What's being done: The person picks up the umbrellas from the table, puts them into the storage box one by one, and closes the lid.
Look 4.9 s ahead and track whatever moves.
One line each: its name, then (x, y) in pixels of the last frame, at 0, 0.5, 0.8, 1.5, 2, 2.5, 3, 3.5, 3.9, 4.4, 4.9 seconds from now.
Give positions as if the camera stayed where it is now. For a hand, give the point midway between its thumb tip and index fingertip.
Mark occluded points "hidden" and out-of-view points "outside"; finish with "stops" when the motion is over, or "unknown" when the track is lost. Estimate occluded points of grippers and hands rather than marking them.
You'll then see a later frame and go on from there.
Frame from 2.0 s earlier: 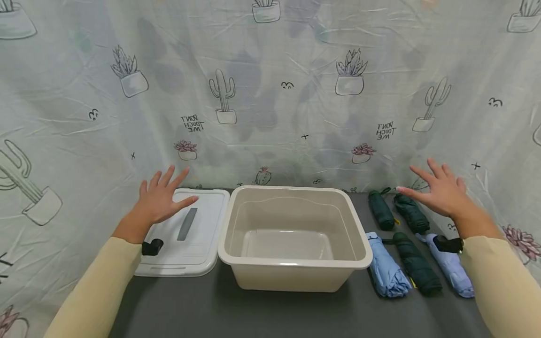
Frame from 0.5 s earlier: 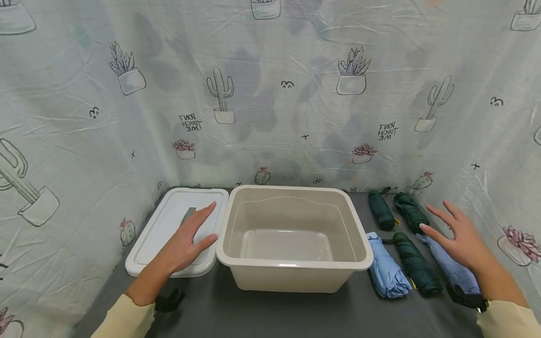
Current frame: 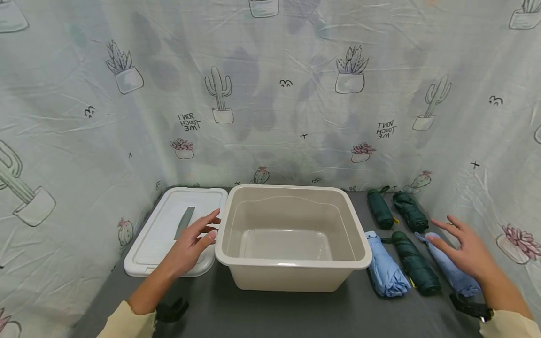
lavender-blue folded umbrella: (451, 267) (451, 267) (451, 267) (451, 267) (451, 265) (451, 265) (449, 254) (441, 239) (435, 230) (421, 222) (397, 214)
right hand: (433, 231) (436, 243) (437, 248) (436, 256) (434, 257) (435, 257) (435, 247) (429, 230) (425, 220) (413, 210) (387, 200)

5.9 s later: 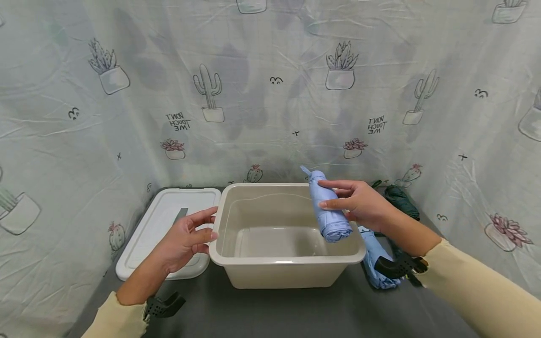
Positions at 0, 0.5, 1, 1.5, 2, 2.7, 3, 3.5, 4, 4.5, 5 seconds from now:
lavender-blue folded umbrella: (328, 207) (303, 211) (285, 216) (274, 223) (267, 227) (259, 240) (258, 241) (253, 244) (245, 244) stops
right hand: (319, 193) (293, 198) (274, 204) (261, 212) (253, 219) (245, 235) (244, 238) (241, 242) (243, 244) (244, 239) (252, 217)

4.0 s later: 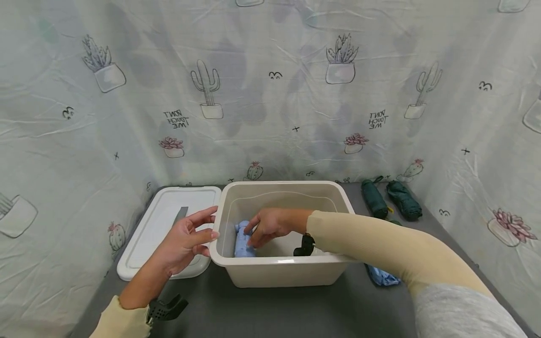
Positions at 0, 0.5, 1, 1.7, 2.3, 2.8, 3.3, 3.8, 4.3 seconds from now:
right hand: (243, 242) (245, 237) (253, 215) (297, 181) (340, 180) (363, 194) (379, 209) (391, 221) (397, 231)

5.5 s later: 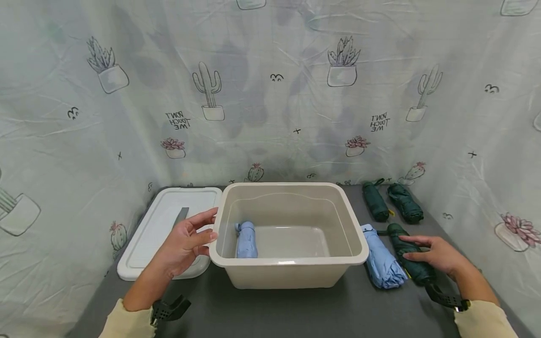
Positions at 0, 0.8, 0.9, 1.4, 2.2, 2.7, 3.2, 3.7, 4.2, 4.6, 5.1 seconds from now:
dark green folded umbrella: (411, 255) (411, 255) (411, 255) (411, 255) (410, 257) (412, 250) (406, 235) (396, 224) (375, 214) (355, 212) (330, 210)
right hand: (402, 247) (402, 250) (401, 250) (400, 251) (401, 251) (405, 244) (398, 227) (389, 211) (367, 202) (347, 199) (321, 197)

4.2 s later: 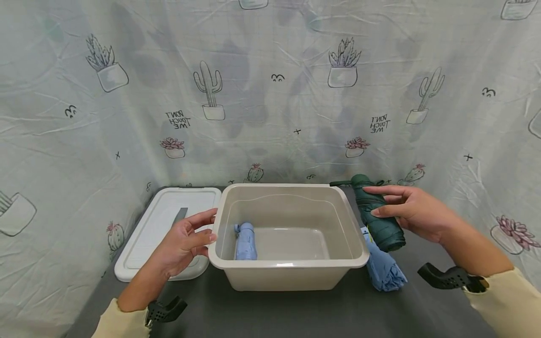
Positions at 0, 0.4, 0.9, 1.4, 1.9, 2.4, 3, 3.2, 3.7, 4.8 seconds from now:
dark green folded umbrella: (376, 213) (357, 211) (331, 209) (309, 212) (291, 216) (277, 223) (267, 235) (267, 238) (266, 242) (265, 243)
right hand: (368, 201) (348, 198) (322, 196) (300, 199) (280, 205) (264, 215) (254, 231) (255, 236) (259, 240) (264, 224)

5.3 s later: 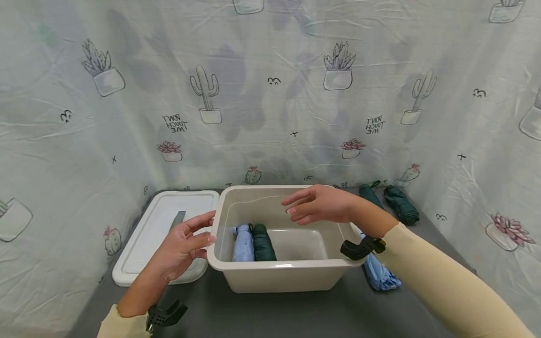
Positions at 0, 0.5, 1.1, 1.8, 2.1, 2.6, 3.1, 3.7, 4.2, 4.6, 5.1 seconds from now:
light blue folded umbrella: (379, 268) (379, 268) (379, 268) (379, 268) (379, 268) (379, 268) (379, 268) (384, 259) (384, 259) (385, 259) (389, 255)
right hand: (285, 209) (317, 197) (351, 200) (376, 222) (377, 234) (369, 249) (367, 251) (367, 252) (367, 252) (367, 252) (372, 248)

